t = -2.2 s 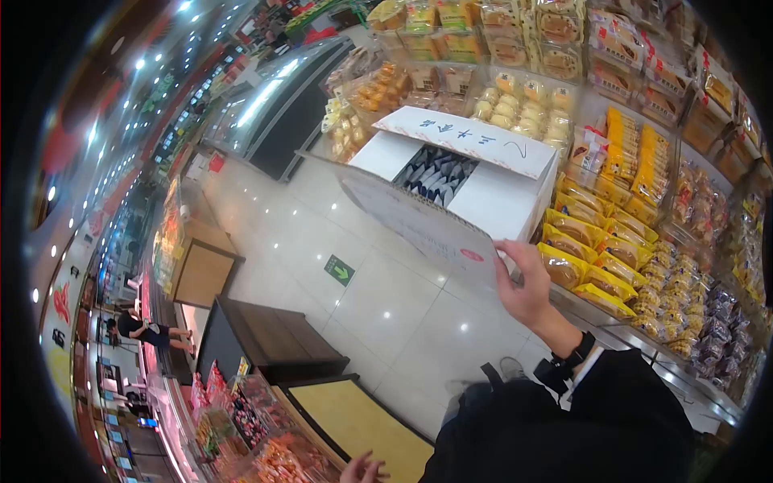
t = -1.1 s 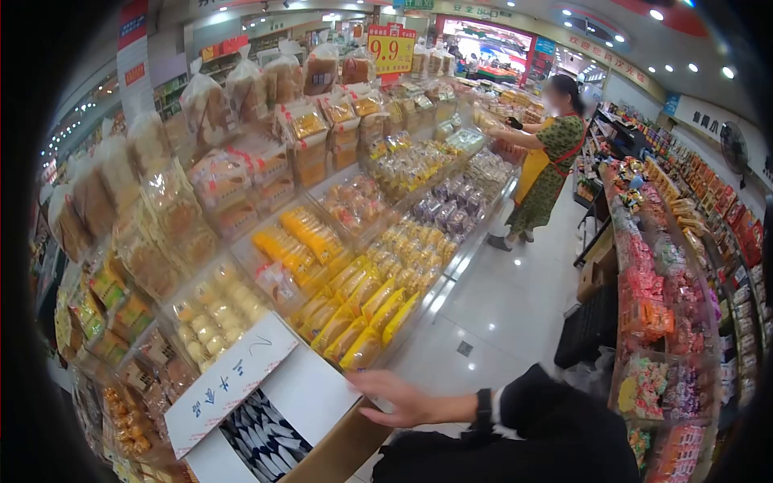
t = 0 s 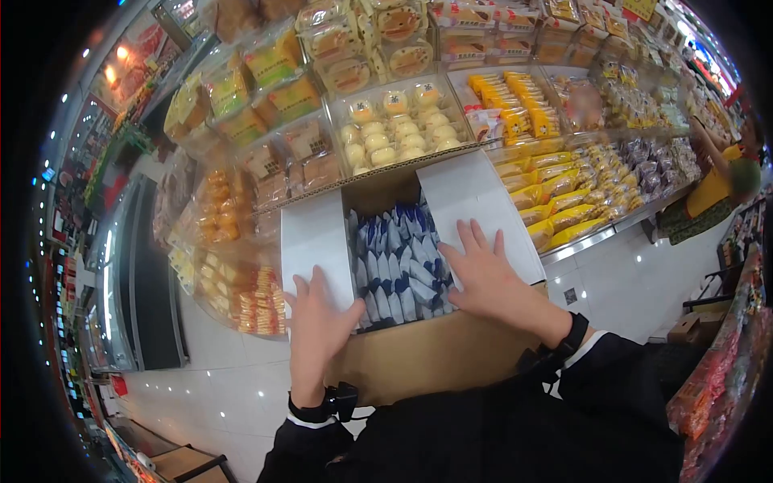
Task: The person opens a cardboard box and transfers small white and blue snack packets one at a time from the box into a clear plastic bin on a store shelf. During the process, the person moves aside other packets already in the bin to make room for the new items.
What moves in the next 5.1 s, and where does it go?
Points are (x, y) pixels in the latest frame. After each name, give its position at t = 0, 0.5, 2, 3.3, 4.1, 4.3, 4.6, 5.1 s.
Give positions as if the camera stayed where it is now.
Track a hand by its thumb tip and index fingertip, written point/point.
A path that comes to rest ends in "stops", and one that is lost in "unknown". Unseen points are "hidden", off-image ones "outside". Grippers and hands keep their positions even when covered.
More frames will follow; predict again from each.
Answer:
cardboard box: (405, 272) (382, 258) (397, 261) hidden hidden (437, 301) (431, 303) (409, 291)
left hand: (359, 306)/(311, 268) (232, 300)/(244, 281) (307, 320)/(271, 308) unknown
right hand: (453, 292)/(442, 246) (594, 215)/(577, 174) (460, 128)/(458, 99) unknown

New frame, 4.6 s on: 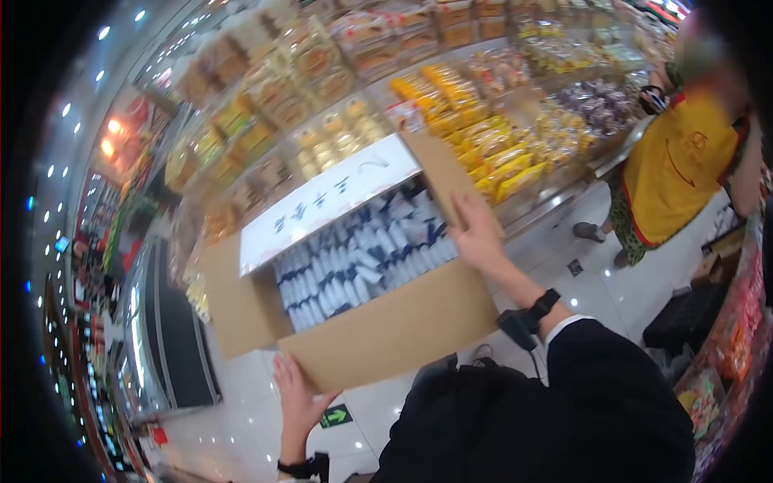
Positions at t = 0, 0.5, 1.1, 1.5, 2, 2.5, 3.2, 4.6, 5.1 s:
cardboard box: (356, 260) (341, 255) (331, 258) (330, 262) (323, 261) (332, 261) (352, 256) (367, 245) (389, 228)
left hand: (337, 393)/(286, 354) (330, 347)/(298, 324) (317, 341)/(305, 331) (317, 343)/(314, 320) (318, 346)/(319, 320) (321, 346)/(323, 321) (325, 351)/(326, 323) (337, 343)/(344, 316) unknown
right hand: (448, 230)/(455, 194) (457, 234)/(463, 205) (470, 221)/(479, 199) (465, 224)/(475, 200) (414, 220)/(415, 197) (411, 230)/(414, 222) (413, 251)/(417, 240) (434, 231)/(446, 226) unknown

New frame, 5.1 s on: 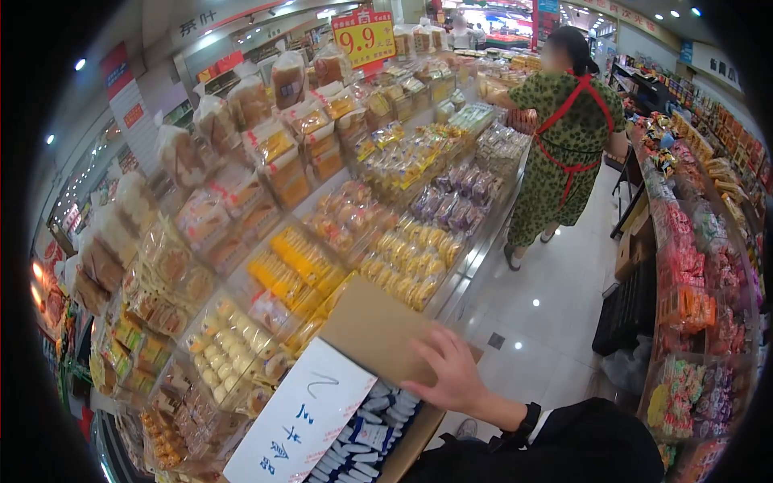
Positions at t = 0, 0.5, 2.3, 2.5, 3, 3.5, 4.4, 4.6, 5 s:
cardboard box: (322, 444) (334, 425) (403, 407) (472, 379) (564, 276) (589, 206) (538, 153) (534, 147) (536, 134)

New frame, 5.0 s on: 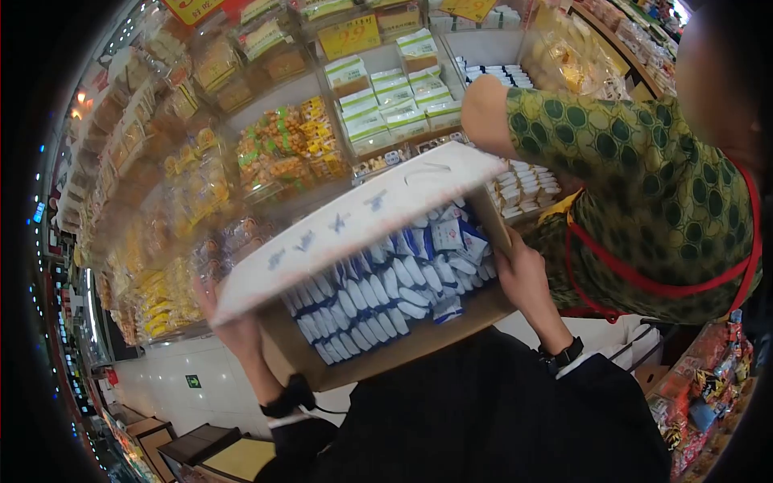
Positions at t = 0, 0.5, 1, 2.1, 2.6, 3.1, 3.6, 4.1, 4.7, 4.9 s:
cardboard box: (380, 278) (366, 263) (363, 267) (517, 214) (490, 232) (494, 238) (491, 223) (487, 219) (487, 212) (488, 213)
white and blue snack packet: hidden hidden hidden hidden hidden (565, 223) (569, 90) (463, 66) (449, 73) (451, 63)
left hand: (244, 287)/(211, 274) (222, 229)/(229, 228) (265, 246)/(250, 215) (386, 246)/(358, 214) (385, 244)/(356, 214) (390, 238)/(361, 210) (385, 244)/(356, 215) (395, 242)/(359, 215) (388, 232)/(354, 201) (390, 233)/(356, 202)
right hand: (499, 253)/(505, 228) (498, 264)/(503, 243) (493, 261)/(499, 241) (599, 204)/(603, 179) (545, 218)/(538, 190) (568, 237)/(559, 220) (573, 88)/(562, 59) (465, 80)/(457, 62) (459, 80)/(449, 78) (461, 67)/(457, 68)

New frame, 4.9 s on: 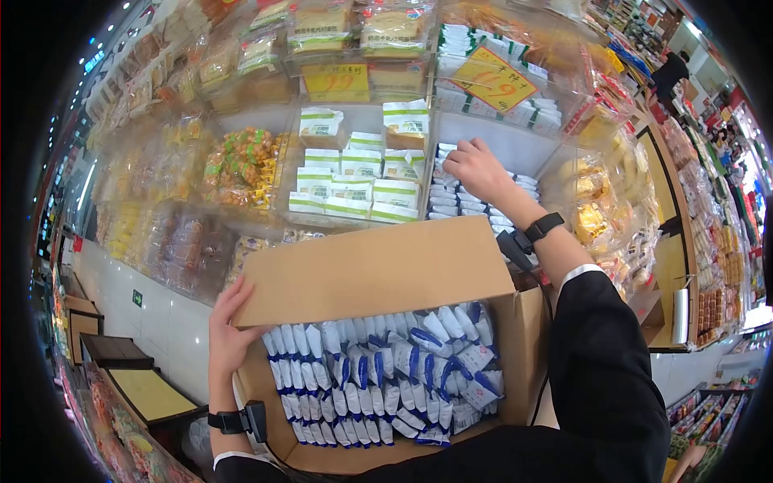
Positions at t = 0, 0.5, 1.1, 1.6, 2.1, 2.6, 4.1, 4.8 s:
cardboard box: (384, 360) (385, 356) (374, 361) (385, 362) (370, 373) (362, 376) (371, 360) (348, 359)
white and blue snack packet: hidden hidden hidden (450, 313) (450, 313) (448, 311) (466, 178) hidden
left hand: (269, 330)/(251, 285) (270, 330)/(251, 284) (268, 327)/(252, 284) (263, 326)/(249, 280) (264, 324)/(249, 280) (263, 327)/(245, 283) (266, 333)/(247, 290) (231, 375)/(211, 352)
right hand: (460, 170)/(453, 170) (472, 154)/(467, 145) (450, 182)/(451, 171) (470, 163)/(472, 153) (431, 323)/(439, 319) (442, 344)/(423, 323) (457, 187)/(457, 171) (498, 344)/(558, 310)

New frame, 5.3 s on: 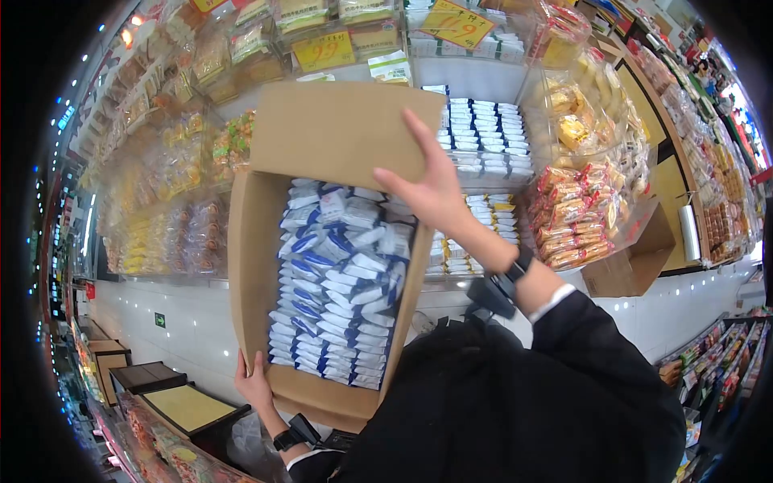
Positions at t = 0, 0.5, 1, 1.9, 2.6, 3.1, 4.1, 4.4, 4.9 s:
cardboard box: (336, 266) (336, 271) (326, 283) (346, 265) (335, 269) (338, 269) (346, 262) (344, 264) (348, 254)
small stack of white and blue snack packets: hidden (360, 257) (360, 257) (351, 275) (338, 267) (342, 277) (335, 254) (358, 232) (506, 118)
left hand: (258, 354)/(240, 346) (251, 302)/(232, 294) (249, 295)/(239, 292) (251, 289)/(243, 288) stops
right hand: (382, 177)/(411, 111) (385, 142)/(408, 88) (354, 216)/(344, 208) (364, 285)/(338, 263) (344, 283)/(313, 259) (358, 290)/(309, 278) (344, 240)/(328, 240) (365, 207)/(334, 208) (497, 121)/(494, 93)

